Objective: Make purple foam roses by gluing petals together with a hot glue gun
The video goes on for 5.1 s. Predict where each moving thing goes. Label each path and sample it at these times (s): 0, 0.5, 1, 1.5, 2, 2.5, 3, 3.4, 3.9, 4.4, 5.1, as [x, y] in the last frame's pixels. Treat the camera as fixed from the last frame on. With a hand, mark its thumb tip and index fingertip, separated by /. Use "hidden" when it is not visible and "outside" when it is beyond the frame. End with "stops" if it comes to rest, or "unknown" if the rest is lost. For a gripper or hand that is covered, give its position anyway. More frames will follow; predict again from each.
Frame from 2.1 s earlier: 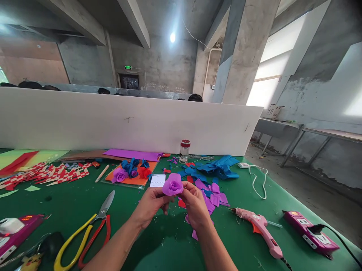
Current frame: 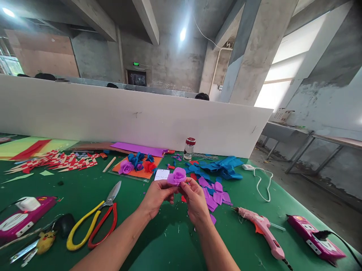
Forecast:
purple foam rose: [177, 177] [178, 177] [178, 176] [178, 179] [185, 174] [184, 175] [187, 174] stops
red foam rose: [149, 166] [149, 166] [149, 166] [149, 166] [149, 166] [148, 167] [155, 163] [163, 159] [164, 164] [161, 160] [154, 164]
left hand: [181, 187]/[181, 186] [181, 188]/[181, 187] [181, 187]/[179, 183] [182, 192]/[177, 183] [143, 158]/[144, 160] [144, 163]/[145, 167] unknown
right hand: [181, 181]/[182, 182] [180, 183]/[182, 182] [179, 184]/[181, 180] [177, 188]/[180, 181] [183, 181]/[187, 175] [182, 181]/[186, 175] [185, 179]/[190, 174] stops

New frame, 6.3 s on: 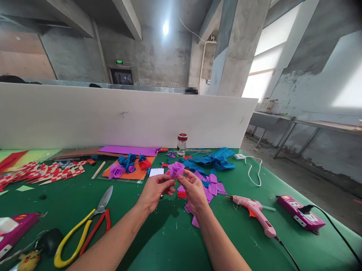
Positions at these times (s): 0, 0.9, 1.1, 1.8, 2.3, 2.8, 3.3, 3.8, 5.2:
purple foam rose: [176, 170] [178, 170] [179, 170] [174, 177] [177, 170] [176, 172] [177, 172] [178, 172] [170, 166]
right hand: [178, 176]/[178, 170] [180, 175]/[180, 169] [178, 176]/[179, 168] [174, 182]/[178, 169] [177, 177]/[179, 167] [181, 172]/[179, 166] [182, 173]/[181, 165] [182, 177]/[178, 171] [186, 171]/[183, 177]

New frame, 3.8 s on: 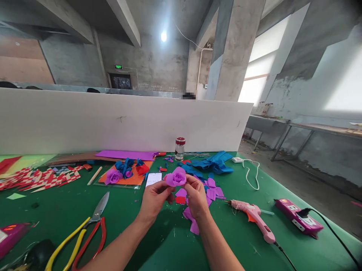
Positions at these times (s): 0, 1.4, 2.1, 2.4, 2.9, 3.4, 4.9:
purple foam rose: [176, 178] [168, 171] [162, 182] [163, 183] [172, 191] [189, 183] [188, 186]
purple foam petal: hidden [182, 179] [175, 196] [178, 203] [184, 217] outside [193, 219]
left hand: [177, 186]/[177, 189] [173, 182]/[171, 181] [176, 190]/[171, 190] [180, 197]/[173, 196] [188, 209]/[182, 209] [192, 198]/[193, 188] [191, 217]/[190, 212]
right hand: [180, 182]/[177, 176] [184, 176]/[181, 182] [191, 187]/[187, 191] [267, 205]/[261, 205] [193, 218]/[189, 217] [215, 227]/[214, 232] [191, 223]/[194, 228]

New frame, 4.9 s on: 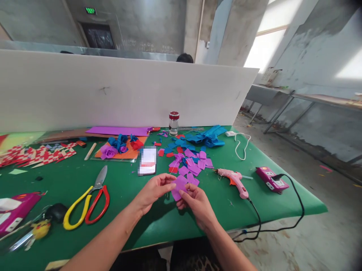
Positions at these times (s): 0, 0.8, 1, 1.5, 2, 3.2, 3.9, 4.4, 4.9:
purple foam petal: [179, 187] [173, 194] stops
pink hot glue gun: [234, 178] [235, 178] [235, 176] [204, 188] [197, 194] [192, 193] [195, 192] [198, 192] [193, 193]
left hand: [178, 186]/[178, 182] [173, 190]/[172, 193] stops
right hand: [178, 190]/[181, 193] [238, 183]/[244, 192] [238, 185]/[237, 187] [204, 198]/[199, 195] [199, 205]/[196, 206] [194, 203]/[190, 194] [197, 203]/[193, 188] [199, 202]/[197, 191] [195, 204]/[192, 196]

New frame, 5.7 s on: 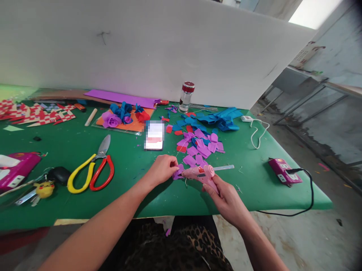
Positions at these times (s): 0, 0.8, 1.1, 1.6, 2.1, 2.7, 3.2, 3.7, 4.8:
purple foam rose: [188, 137] [188, 137] [188, 137] [188, 137] [188, 137] [187, 136] [186, 120] [168, 110] [168, 113]
purple foam petal: [178, 172] [179, 171] [180, 169] [180, 163] [181, 159] [201, 117] [212, 117] [186, 121] [183, 118]
pink hot glue gun: [204, 174] [216, 172] [222, 168] [236, 162] stops
left hand: [176, 168]/[177, 172] [179, 166]/[177, 169] [181, 164]/[176, 166] [181, 160]/[175, 160] [182, 152]/[180, 156] [181, 143]/[182, 145] [182, 130]/[178, 134] [173, 126]/[168, 129] [176, 127]/[171, 127]
right hand: [206, 184]/[201, 179] [220, 178]/[212, 177] [228, 177]/[220, 176] [242, 164]/[242, 166] [185, 157]/[183, 161] [206, 118]/[204, 121] [215, 119]/[212, 122] [192, 121]/[190, 126] [190, 119]/[187, 125]

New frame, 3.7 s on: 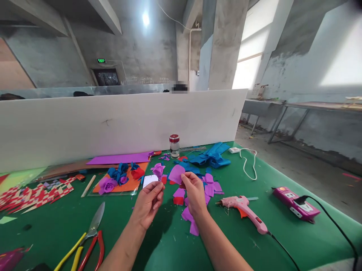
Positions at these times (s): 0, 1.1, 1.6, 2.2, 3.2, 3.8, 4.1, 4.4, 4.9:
purple foam rose: [158, 171] [158, 174] [161, 178] [169, 178] [170, 181] [171, 183] [173, 194] [170, 191] [170, 184]
purple foam petal: [176, 175] [172, 175] [174, 174] [176, 174] [177, 174] [175, 174] [173, 181] [167, 182] [172, 177]
left hand: [165, 184]/[162, 187] [166, 186]/[164, 185] [169, 187]/[168, 188] [174, 190]/[173, 192] [174, 190]/[174, 192] [173, 193]/[174, 197] [170, 208]/[170, 212] [170, 206]/[169, 210] [170, 201]/[169, 204]
right hand: [182, 174]/[182, 178] [178, 175]/[178, 180] [179, 174]/[179, 179] [179, 175]/[179, 182] [178, 174]/[179, 181] [178, 176]/[179, 181] [178, 180]/[180, 185] [173, 182]/[175, 186] [175, 181]/[178, 185]

